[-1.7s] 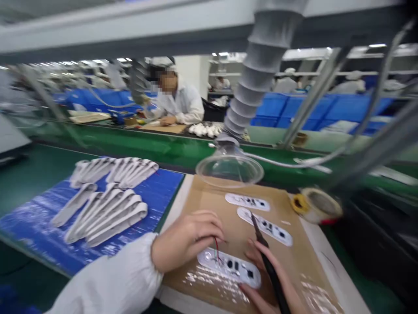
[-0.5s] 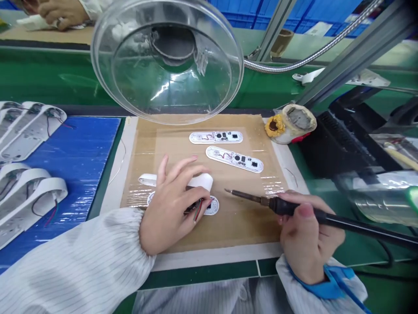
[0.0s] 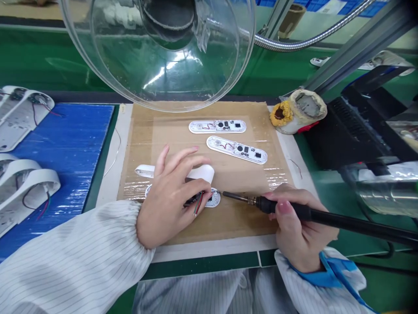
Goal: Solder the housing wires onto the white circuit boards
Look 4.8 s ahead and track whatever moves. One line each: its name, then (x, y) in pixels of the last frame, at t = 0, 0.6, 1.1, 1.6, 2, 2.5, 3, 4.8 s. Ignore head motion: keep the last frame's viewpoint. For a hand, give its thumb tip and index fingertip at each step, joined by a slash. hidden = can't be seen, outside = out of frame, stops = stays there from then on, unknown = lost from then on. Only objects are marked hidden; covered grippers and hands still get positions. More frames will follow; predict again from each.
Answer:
black soldering iron: (300, 212) (300, 214) (300, 215) (371, 171) (256, 209) (233, 213) (309, 197) (289, 229)
white oval circuit board: (186, 197) (186, 196) (186, 197) (187, 196) (184, 197) (172, 193) (172, 197) (172, 197)
white plastic housing with wires: (175, 173) (176, 172) (176, 173) (178, 174) (174, 174) (168, 175) stops
left hand: (207, 189)/(208, 195) (207, 190)/(207, 195) (207, 189)/(209, 195) (198, 196)/(213, 200) (208, 206)/(217, 203) (207, 206)/(209, 207) (192, 200)/(195, 204) (193, 199)/(194, 203)
right hand: (277, 198)/(267, 200) (279, 202)/(269, 202) (272, 202)/(266, 202) (336, 155)/(349, 131) (219, 213)/(241, 167) (205, 212)/(216, 173) (282, 189)/(290, 171) (293, 218)/(270, 216)

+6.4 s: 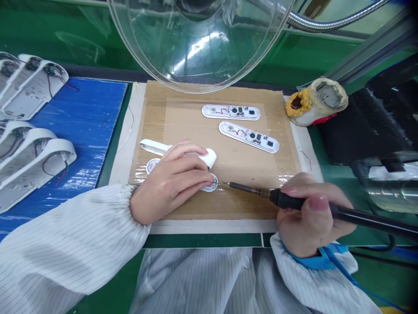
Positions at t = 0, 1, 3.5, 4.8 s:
black soldering iron: (307, 205) hidden (267, 188) (249, 221)
white oval circuit board: (249, 137) (249, 137) (249, 137) (214, 181)
white plastic housing with wires: hidden hidden (180, 226) (172, 222)
left hand: (206, 181)/(213, 180) (203, 179)/(205, 183) (136, 170)/(148, 153) (136, 137)/(147, 136)

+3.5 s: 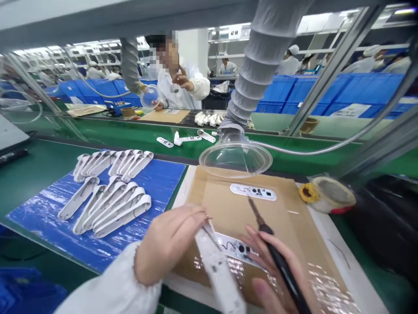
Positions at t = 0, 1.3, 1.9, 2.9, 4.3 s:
black soldering iron: (278, 260) (267, 291) (283, 277) hidden (310, 272)
white oval circuit board: (236, 249) (241, 250) (233, 248) (217, 240) (217, 242)
white plastic housing with wires: (219, 269) (213, 267) (182, 258) (214, 222) (214, 223)
left hand: (197, 225)/(207, 217) (201, 207)/(203, 206) (214, 235)/(223, 237) (236, 240)/(237, 247) (236, 241)/(235, 246)
right hand: (257, 272)/(260, 237) outside/(240, 265) (253, 261)/(259, 229) unknown

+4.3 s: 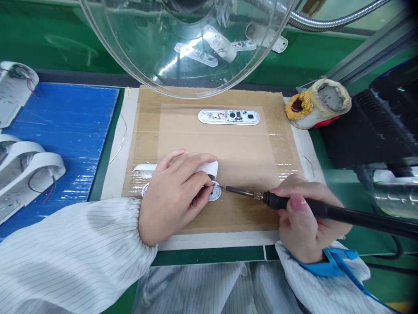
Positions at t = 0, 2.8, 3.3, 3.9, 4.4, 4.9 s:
black soldering iron: (307, 208) (311, 199) (259, 194) (243, 201) (328, 193) (305, 212)
white oval circuit board: (183, 191) (183, 190) (182, 192) (174, 185) (178, 188) (178, 187)
left hand: (208, 184)/(207, 189) (209, 183)/(209, 189) (196, 203)/(208, 197) (209, 192)/(210, 193) (199, 188)/(200, 196) (199, 188)/(201, 193)
right hand: (294, 192)/(278, 195) (292, 194)/(289, 182) (218, 204)/(238, 161) (210, 199)/(225, 160) (297, 183)/(316, 161) (294, 197)/(274, 203)

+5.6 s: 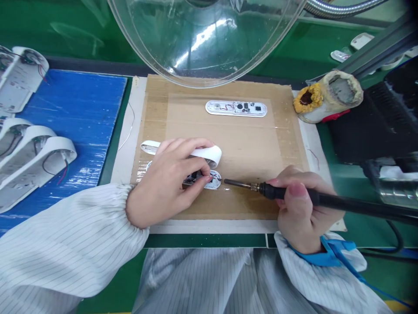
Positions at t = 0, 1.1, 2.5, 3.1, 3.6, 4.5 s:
black soldering iron: (304, 196) (300, 195) hidden (320, 177) (400, 172) (310, 195)

